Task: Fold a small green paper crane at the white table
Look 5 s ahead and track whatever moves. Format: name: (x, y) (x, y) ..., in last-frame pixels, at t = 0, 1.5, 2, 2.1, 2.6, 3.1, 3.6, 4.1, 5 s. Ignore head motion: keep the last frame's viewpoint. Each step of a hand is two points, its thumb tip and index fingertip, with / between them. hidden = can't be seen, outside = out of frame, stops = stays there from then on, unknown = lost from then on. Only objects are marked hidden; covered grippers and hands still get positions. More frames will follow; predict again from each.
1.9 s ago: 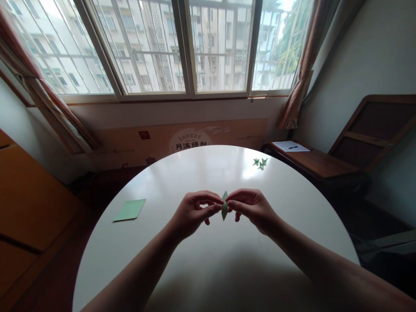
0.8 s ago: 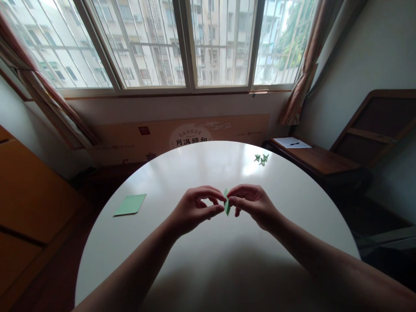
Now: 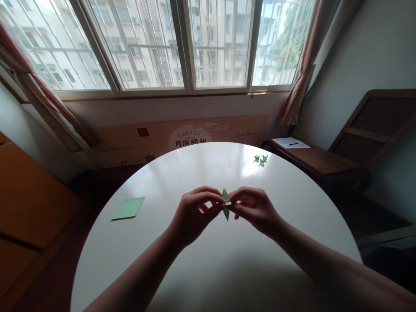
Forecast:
small green folded paper crane: (226, 205) (225, 203) (225, 201) (226, 202) (225, 202) (224, 201) (224, 197) stops
right hand: (226, 211)/(227, 204) (227, 206)/(231, 202) (224, 201)/(224, 205) (225, 201)/(225, 205) (224, 202)/(224, 202) (223, 203)/(221, 200) (224, 200)/(223, 199) (223, 204)/(222, 199) (223, 206)/(225, 204)

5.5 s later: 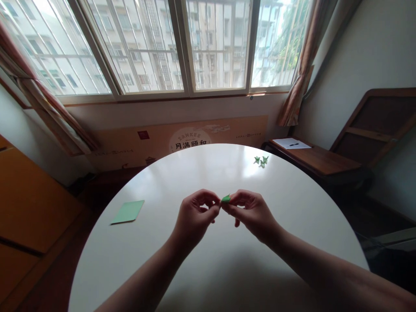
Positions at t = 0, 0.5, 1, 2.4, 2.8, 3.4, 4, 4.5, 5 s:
left hand: (221, 207)/(220, 205) (218, 205)/(220, 198) (222, 205)/(228, 201) (224, 200)/(218, 199) (225, 204)/(225, 209) (226, 205)/(227, 207) (226, 203)/(227, 202) stops
right hand: (222, 211)/(226, 208) (224, 205)/(225, 200) (224, 202)/(218, 203) (221, 206)/(220, 210) (224, 203)/(224, 209) (224, 204)/(224, 208) (225, 200)/(224, 205) (224, 201)/(222, 204) (223, 209)/(220, 202)

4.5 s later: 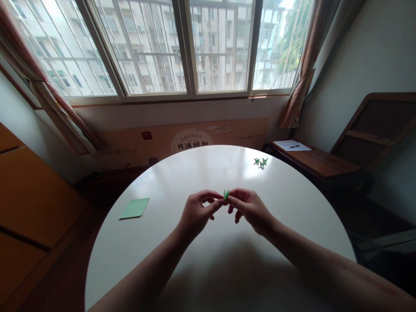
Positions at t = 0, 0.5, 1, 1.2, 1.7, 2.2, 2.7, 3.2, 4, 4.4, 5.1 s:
right hand: (225, 198)/(223, 201) (224, 204)/(221, 199) (224, 209)/(224, 203) (223, 209)/(225, 204) (222, 207)/(225, 201) (225, 204)/(226, 199) stops

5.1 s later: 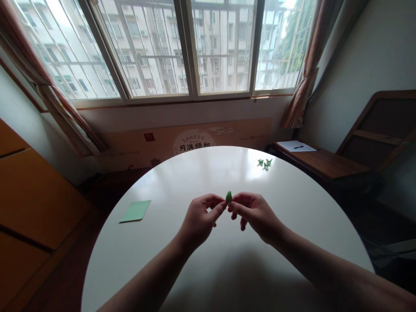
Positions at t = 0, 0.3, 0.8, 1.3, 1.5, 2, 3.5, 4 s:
left hand: (229, 203)/(229, 207) (226, 206)/(230, 197) (227, 205)/(228, 205) stops

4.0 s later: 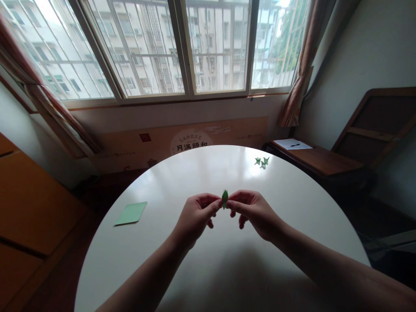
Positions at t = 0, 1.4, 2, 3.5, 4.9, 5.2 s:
small green folded paper crane: (225, 199) (226, 200) (224, 208) (225, 203) (227, 202) (229, 206)
left hand: (227, 204)/(226, 205) (227, 203)/(226, 202) (225, 208)/(224, 214) (224, 205)/(224, 210) (226, 205)/(226, 209) (228, 210)/(228, 214)
right hand: (226, 204)/(225, 205) (225, 208)/(226, 207) (226, 209)/(225, 211) (226, 203)/(224, 207) (226, 210)/(225, 209) (229, 212)/(230, 214)

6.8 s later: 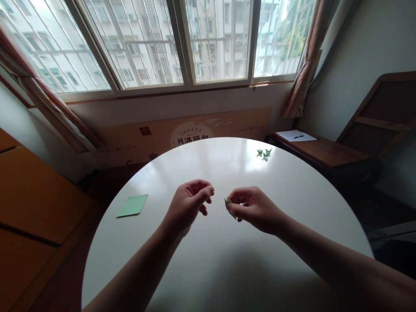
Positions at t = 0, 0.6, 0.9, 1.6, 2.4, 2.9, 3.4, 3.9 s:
small green folded paper crane: (229, 207) (228, 202) (225, 198) (226, 196) (225, 192) (224, 193) (227, 192) (225, 197)
left hand: (216, 190)/(215, 195) (226, 201)/(226, 203) (222, 197)/(222, 200) (220, 194)/(222, 197) (224, 196)/(223, 198) (223, 196)/(219, 196) (222, 197)/(225, 197) (220, 200)/(222, 202)
right hand: (225, 208)/(228, 212) (224, 209)/(226, 209) (223, 207)/(224, 204) (231, 191)/(226, 197) (225, 200)/(229, 202) (225, 198)/(225, 201) (223, 202)/(227, 199) (220, 206)/(222, 201)

